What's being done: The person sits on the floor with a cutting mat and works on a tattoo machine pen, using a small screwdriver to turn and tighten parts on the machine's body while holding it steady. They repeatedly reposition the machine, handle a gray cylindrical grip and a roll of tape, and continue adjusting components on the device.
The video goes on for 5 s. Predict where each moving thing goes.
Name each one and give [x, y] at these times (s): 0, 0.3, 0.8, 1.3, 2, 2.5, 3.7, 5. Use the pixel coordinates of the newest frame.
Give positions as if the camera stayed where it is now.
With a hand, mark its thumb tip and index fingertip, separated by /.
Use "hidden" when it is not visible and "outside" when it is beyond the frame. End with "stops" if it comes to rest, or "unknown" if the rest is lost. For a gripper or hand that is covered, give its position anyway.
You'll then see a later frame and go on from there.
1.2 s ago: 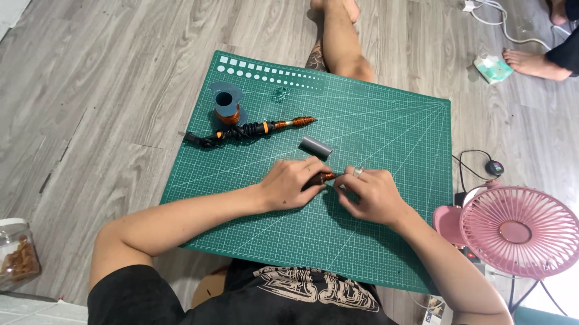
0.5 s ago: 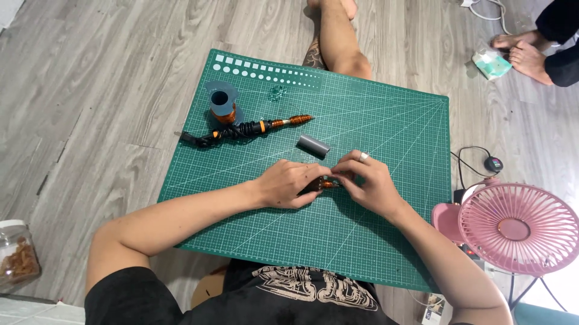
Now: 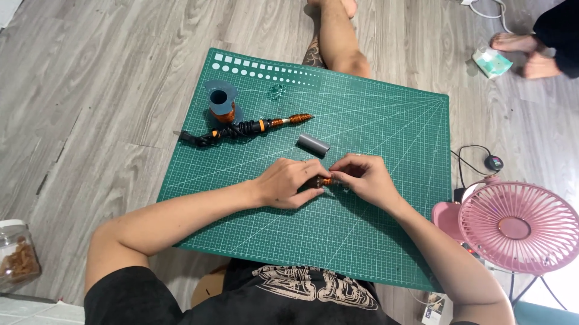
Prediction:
brown and orange screwdriver: [320, 182] [315, 167] [310, 168] [311, 174] [315, 183] [308, 155] [292, 153] [294, 151]
left hand: [322, 190]/[327, 177] [321, 176]/[321, 162] [320, 172]/[323, 152] [323, 177]/[324, 170] [319, 188]/[327, 176] [316, 160]/[326, 154] [289, 136]/[295, 134] [284, 127]/[291, 128]
right hand: [333, 176]/[333, 173] [332, 179]/[330, 174] [331, 190]/[321, 182] [338, 179]/[336, 175] [335, 176]/[333, 166] [326, 184]/[324, 177] [303, 229]/[292, 188] [301, 228]/[290, 205]

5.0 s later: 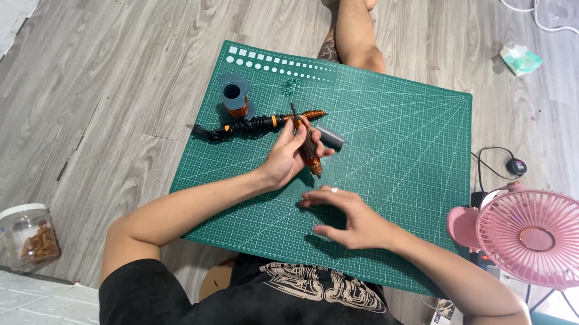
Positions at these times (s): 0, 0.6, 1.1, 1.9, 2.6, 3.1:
brown and orange screwdriver: [308, 148] [301, 138] [301, 135] [319, 155] [326, 166] [335, 190]
left hand: [298, 124]/[305, 125] [299, 122]/[304, 121] [307, 125]/[309, 124] [331, 165]/[337, 146] [335, 173]/[342, 155] [336, 190]/[347, 181]
right hand: [313, 227]/[302, 203] [342, 221]/[331, 205] [375, 172]/[384, 190] [356, 174]/[362, 156] [351, 177]/[343, 173] [359, 168]/[354, 167]

